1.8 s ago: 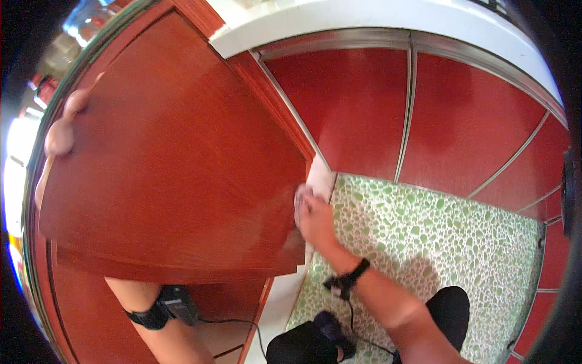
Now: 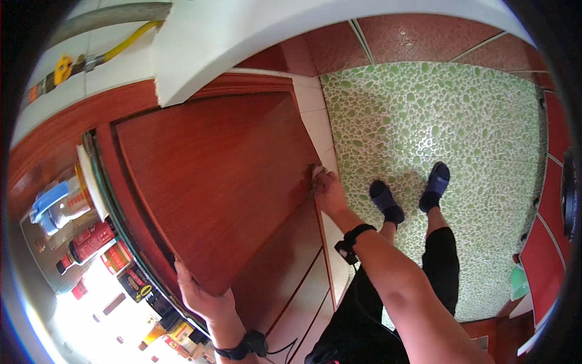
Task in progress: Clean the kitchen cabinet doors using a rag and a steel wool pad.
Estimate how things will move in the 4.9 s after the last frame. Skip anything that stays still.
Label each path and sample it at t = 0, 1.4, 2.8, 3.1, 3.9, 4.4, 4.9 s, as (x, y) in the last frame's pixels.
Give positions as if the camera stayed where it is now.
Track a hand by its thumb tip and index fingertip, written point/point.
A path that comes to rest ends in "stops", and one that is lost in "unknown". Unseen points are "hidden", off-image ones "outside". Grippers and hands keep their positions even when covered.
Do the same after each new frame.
red-brown wooden cabinet door: (218, 177) (229, 168) (202, 181) (201, 188) (225, 196) (234, 193) (259, 217)
pink rag: (317, 173) hidden hidden (396, 234) (345, 187) (334, 176) (338, 171)
steel wool pad: hidden hidden hidden (377, 192) (335, 167) (324, 166) (328, 161)
left hand: (214, 264)/(180, 251) (225, 248)/(234, 219) (212, 245)/(217, 213) (205, 247)/(212, 213) (249, 288)/(225, 268) (251, 250)/(243, 234) (269, 236)/(253, 213)

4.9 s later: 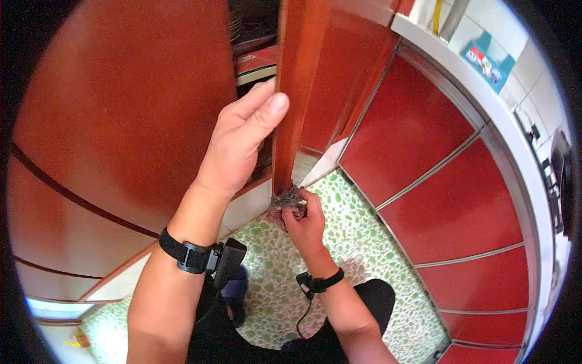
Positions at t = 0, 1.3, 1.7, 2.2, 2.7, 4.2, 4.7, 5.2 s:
red-brown wooden cabinet door: (314, 77) (351, 53) (354, 49) (368, 51) (369, 57) stops
pink rag: (280, 217) (298, 216) (306, 184) (319, 186) (314, 205) (309, 202) stops
steel wool pad: (289, 200) (310, 197) (333, 155) (346, 156) (341, 168) (349, 158) (344, 156) (341, 164)
left hand: (278, 91)/(296, 77) (314, 104)/(331, 101) (311, 106)/(327, 106) (322, 103)/(336, 111) stops
right hand: (289, 206)/(300, 190) (305, 200)/(315, 194) (323, 159)/(334, 153) (336, 159)/(346, 153) (333, 178)/(357, 148) (327, 161)/(355, 143) (320, 158)/(356, 134) (331, 161)/(351, 142)

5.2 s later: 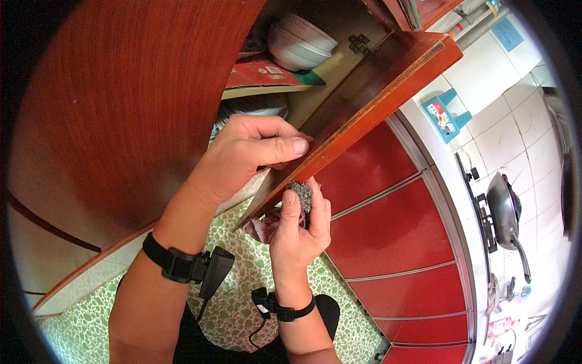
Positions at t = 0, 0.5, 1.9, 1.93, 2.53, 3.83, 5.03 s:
red-brown wooden cabinet door: (355, 109) (355, 111) (360, 111) (364, 113) (356, 110) (361, 103) (338, 90)
pink rag: (262, 227) (262, 229) (271, 230) (274, 232) (283, 215) (318, 185) (310, 195)
steel wool pad: (299, 195) (297, 197) (311, 194) (313, 194) (329, 183) (371, 136) (352, 125)
left hand: (302, 145)/(306, 149) (319, 162)/(307, 148) (312, 161)/(302, 151) (315, 162)/(302, 150) (311, 163)/(297, 150) (307, 162)/(299, 153) (285, 149)/(273, 143)
right hand: (290, 191)/(311, 175) (284, 191)/(301, 186) (303, 178)/(316, 175) (299, 184)/(312, 180) (313, 174)/(326, 173) (345, 134)/(354, 136) (342, 111)/(350, 113)

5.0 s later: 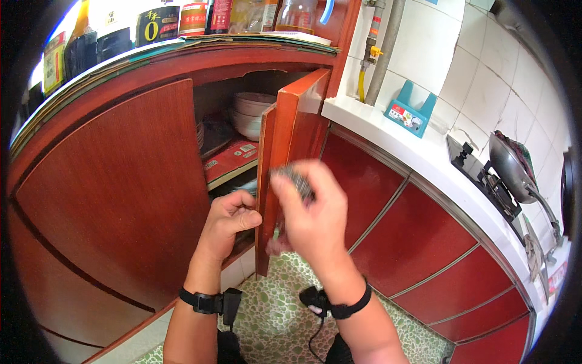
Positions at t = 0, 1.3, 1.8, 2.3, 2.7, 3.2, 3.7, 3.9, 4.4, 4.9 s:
red-brown wooden cabinet door: (291, 150) (286, 137) (302, 110) (301, 100) (289, 118) (280, 135) (283, 112) (278, 142) (278, 123) (281, 148)
pink rag: (277, 242) (286, 264) (295, 229) (308, 181) hidden hidden hidden hidden hidden (269, 265)
steel wool pad: (294, 182) (286, 194) (289, 138) (295, 139) (272, 152) (262, 180) (257, 152) (272, 220) (257, 155) (265, 203)
left hand: (264, 212)/(259, 208) (245, 212)/(258, 191) (252, 210)/(258, 189) (257, 213)/(260, 203) (255, 205)/(262, 191) (246, 205)/(256, 188) (244, 202)/(251, 188) (236, 206)/(251, 184) (235, 204)/(245, 191) (255, 208)/(259, 198)
right hand: (281, 176)/(290, 173) (274, 194)/(292, 183) (270, 168)/(272, 144) (296, 156)/(309, 128) (278, 175)/(277, 158) (266, 195)/(269, 186) (258, 171)/(263, 161) (261, 240)/(262, 227) (257, 180)/(260, 173) (262, 201)/(271, 190)

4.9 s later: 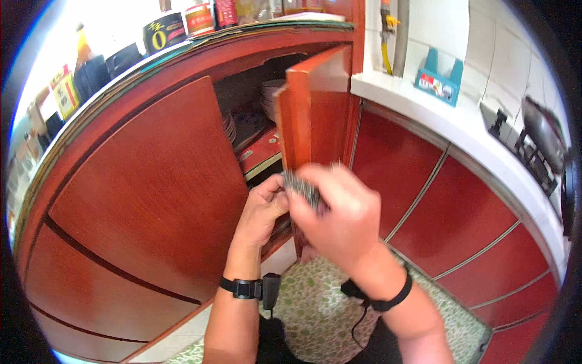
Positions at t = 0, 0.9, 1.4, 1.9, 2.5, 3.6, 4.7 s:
red-brown wooden cabinet door: (314, 132) (349, 135) (351, 139) (345, 132) (349, 133) (338, 136) (343, 139)
pink rag: (309, 250) (328, 247) (332, 264) (337, 219) (332, 236) (336, 198) (338, 215)
steel wool pad: (302, 188) (341, 191) (339, 224) (350, 163) (343, 183) (343, 111) (344, 132)
left hand: (293, 195)/(298, 184) (326, 230)/(327, 196) (328, 231)/(330, 194) (331, 233)/(332, 192) (327, 231)/(329, 197) stops
right hand: (298, 187)/(306, 175) (334, 198)/(341, 187) (329, 225)/(340, 218) (339, 162)/(356, 156) (335, 186)/(348, 180) (334, 113)/(348, 110) (335, 136)/(352, 133)

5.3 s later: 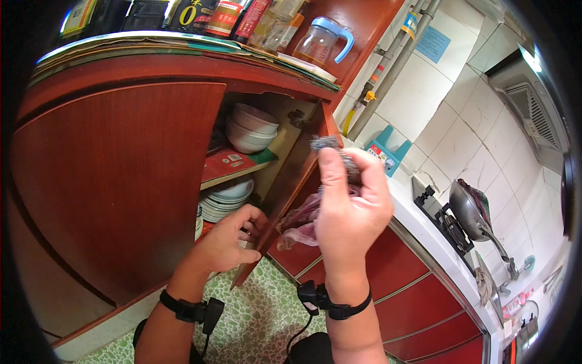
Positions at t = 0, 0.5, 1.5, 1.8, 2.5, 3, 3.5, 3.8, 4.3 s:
red-brown wooden cabinet door: (296, 177) (296, 179) (271, 184) (274, 177) (259, 156) (256, 153) (263, 146) (265, 144) (248, 163)
pink rag: (301, 225) (309, 230) (277, 232) hidden hidden hidden hidden hidden hidden
steel wool pad: (335, 155) (346, 160) (296, 170) (269, 215) (239, 224) (235, 221) (252, 170) (287, 156) (225, 263)
left hand: (260, 258)/(266, 226) (263, 257)/(269, 225) (256, 210)/(257, 214) (243, 201)/(251, 206) (200, 182)/(219, 175) (200, 182)/(220, 177) (186, 182)/(213, 190) (195, 177)/(214, 179) (201, 178)/(220, 168)
right hand: (329, 154)/(338, 159) (337, 162)/(347, 159) (294, 175)/(302, 166) (258, 224)/(262, 218) (226, 238)/(231, 228) (222, 236)/(229, 225) (250, 182)/(257, 187) (251, 164)/(255, 169) (219, 269)/(222, 267)

